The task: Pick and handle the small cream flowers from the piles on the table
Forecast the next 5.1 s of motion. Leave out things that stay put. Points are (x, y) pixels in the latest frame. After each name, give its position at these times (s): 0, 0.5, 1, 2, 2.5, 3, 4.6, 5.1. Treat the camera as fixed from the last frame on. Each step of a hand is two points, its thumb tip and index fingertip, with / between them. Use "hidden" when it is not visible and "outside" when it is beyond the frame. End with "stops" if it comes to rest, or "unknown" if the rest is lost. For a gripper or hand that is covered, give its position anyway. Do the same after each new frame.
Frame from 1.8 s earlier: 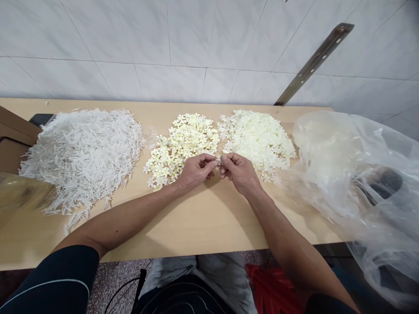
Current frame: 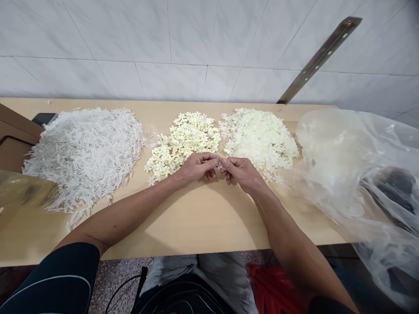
small cream flower: (218, 162) (220, 165) (218, 162) (214, 155) (215, 154) (216, 160) hidden hidden
left hand: (223, 158)/(221, 163) (224, 162)/(219, 165) (219, 159)/(215, 163) (213, 151)/(209, 154) (215, 150)/(210, 155) (217, 157)/(214, 161) (212, 167)/(212, 165) unknown
right hand: (221, 159)/(223, 173) (218, 168)/(225, 176) (220, 163)/(221, 168) (225, 159)/(226, 163) (261, 144)/(266, 145) (214, 162)/(217, 165) (226, 147)/(226, 143) (142, 140)/(145, 135)

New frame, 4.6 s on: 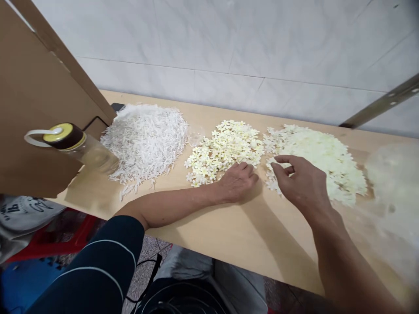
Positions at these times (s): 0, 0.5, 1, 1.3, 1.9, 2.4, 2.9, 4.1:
small cream flower: hidden hidden hidden hidden hidden (255, 166) (260, 168) (267, 167)
thin white plastic stem: hidden hidden hidden (261, 135) (265, 166) (261, 166) (263, 170) (270, 170)
right hand: (276, 165)/(275, 160) (193, 140)/(195, 136) (196, 133)/(199, 131) (263, 133)/(260, 138) (266, 165)/(265, 167) (263, 167)/(259, 168) (262, 167)/(260, 173) (273, 167)/(267, 171)

